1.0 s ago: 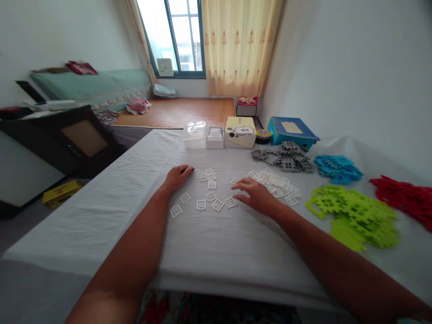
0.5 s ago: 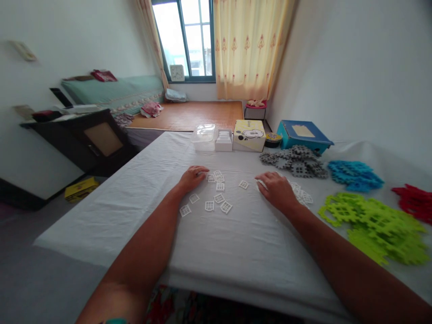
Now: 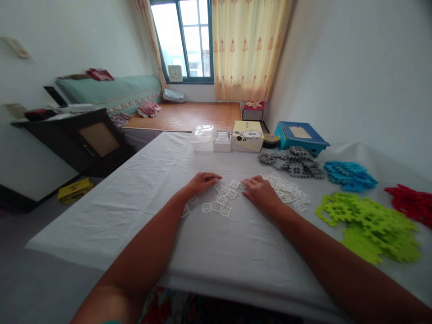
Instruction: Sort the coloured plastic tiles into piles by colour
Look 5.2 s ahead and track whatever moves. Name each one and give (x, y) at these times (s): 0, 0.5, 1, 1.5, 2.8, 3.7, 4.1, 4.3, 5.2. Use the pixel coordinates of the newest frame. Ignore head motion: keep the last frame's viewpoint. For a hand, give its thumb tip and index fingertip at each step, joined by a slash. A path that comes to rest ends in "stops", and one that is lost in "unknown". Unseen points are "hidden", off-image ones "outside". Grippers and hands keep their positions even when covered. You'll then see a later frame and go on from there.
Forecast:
right hand: (244, 191)/(241, 184) (261, 180)/(257, 174) (233, 201)/(231, 197) (258, 180)/(254, 174) (234, 201)/(224, 195) (252, 185)/(248, 181) (235, 210)/(231, 202) (233, 209)/(230, 206) (223, 220)/(225, 211)

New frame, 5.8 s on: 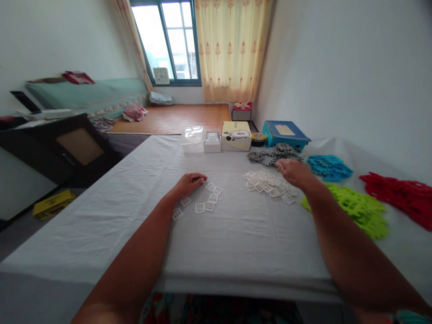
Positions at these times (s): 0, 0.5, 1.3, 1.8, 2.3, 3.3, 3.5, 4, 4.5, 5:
white square tile: (213, 198) (213, 198) (221, 201) (224, 201) (225, 195) hidden hidden hidden hidden hidden
white square tile: (211, 186) (211, 186) (211, 186) (211, 186) (211, 186) (241, 181) hidden hidden hidden hidden
left hand: (204, 181)/(207, 180) (204, 181)/(207, 181) (203, 182)/(208, 181) (203, 182)/(208, 181) (204, 182)/(207, 182) (203, 177)/(206, 176) (203, 178)/(206, 177) (203, 179)/(206, 178) (206, 179)/(208, 178) (196, 167)/(200, 167)
right hand: (277, 169)/(275, 170) (280, 178)/(272, 178) (219, 214)/(217, 213) (245, 182)/(242, 178) (229, 198)/(225, 196) (242, 183)/(240, 182) (255, 174)/(252, 170) (224, 204)/(220, 202) (250, 179)/(246, 172) (211, 227)/(201, 212)

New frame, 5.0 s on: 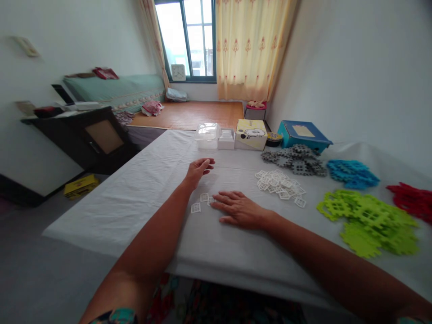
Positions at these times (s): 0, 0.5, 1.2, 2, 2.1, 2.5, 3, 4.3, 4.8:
white square tile: (196, 208) (196, 208) (196, 208) (222, 195) (224, 194) (225, 191) (221, 194) hidden hidden
white square tile: (204, 197) (204, 197) (204, 197) (226, 189) (227, 188) (234, 185) hidden hidden hidden
white square tile: (212, 202) (222, 204) hidden hidden hidden hidden hidden hidden hidden
left hand: (211, 161)/(213, 161) (210, 161)/(212, 162) (208, 161)/(210, 162) (208, 162)/(211, 163) (209, 162)/(212, 163) (207, 162)/(209, 163) (209, 163)/(211, 164) (210, 166)/(210, 172) (210, 164)/(210, 172)
right hand: (222, 220)/(212, 205) (226, 210)/(224, 207) (256, 177)/(254, 171) (221, 207)/(213, 198) (229, 199)/(221, 192) (239, 186)/(234, 184) (224, 199)/(218, 194) (228, 201)/(222, 202) (232, 199)/(225, 202)

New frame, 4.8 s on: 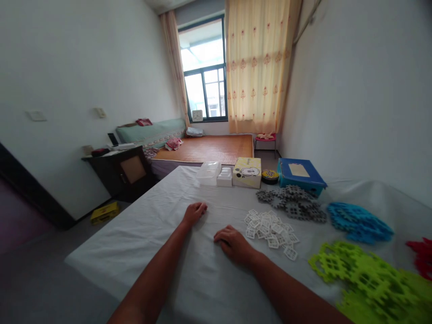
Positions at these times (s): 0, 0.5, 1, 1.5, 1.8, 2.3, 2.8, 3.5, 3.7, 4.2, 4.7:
clear plastic lid: (209, 168) (209, 168) (209, 169) (192, 185) (174, 198) stops
clear plastic container: (209, 180) (209, 180) (209, 180) (209, 180) (209, 180) (209, 180) (200, 185) (228, 245) (230, 249) stops
left hand: (206, 204)/(207, 211) (207, 201)/(208, 204) (205, 182)/(209, 176) (176, 202)/(181, 191) (160, 203)/(161, 210) (198, 184)/(202, 179) (196, 193)/(197, 191) (222, 281)/(223, 278) (224, 278)/(229, 263) (203, 239)/(206, 229) (201, 241)/(202, 231)
right hand: (222, 243)/(214, 245) (224, 238)/(217, 239) (223, 237)/(217, 238) (224, 237)/(218, 238) (226, 238)/(220, 239) (227, 239)/(220, 240) (227, 238)/(221, 239) (297, 252)/(289, 237) outside outside outside

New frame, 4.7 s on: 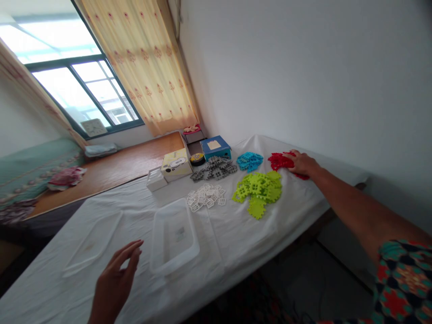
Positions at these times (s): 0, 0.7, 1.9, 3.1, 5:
left hand: (140, 253)/(141, 244) (151, 248)/(151, 240) (151, 251)/(152, 241) (160, 217)/(161, 209) (157, 216)/(158, 211)
right hand: (287, 168)/(284, 155) (290, 166)/(284, 155) (286, 168)/(284, 154) (258, 187)/(255, 169) unknown

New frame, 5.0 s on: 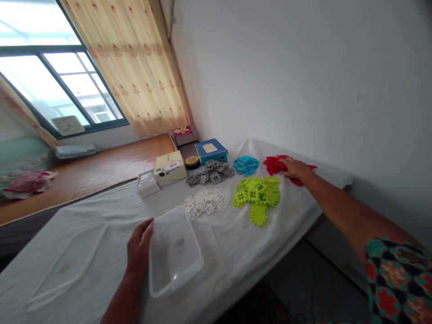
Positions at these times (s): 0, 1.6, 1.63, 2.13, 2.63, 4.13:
left hand: (153, 226)/(152, 220) (143, 227)/(160, 220) (143, 227)/(160, 220) (149, 225)/(160, 219) stops

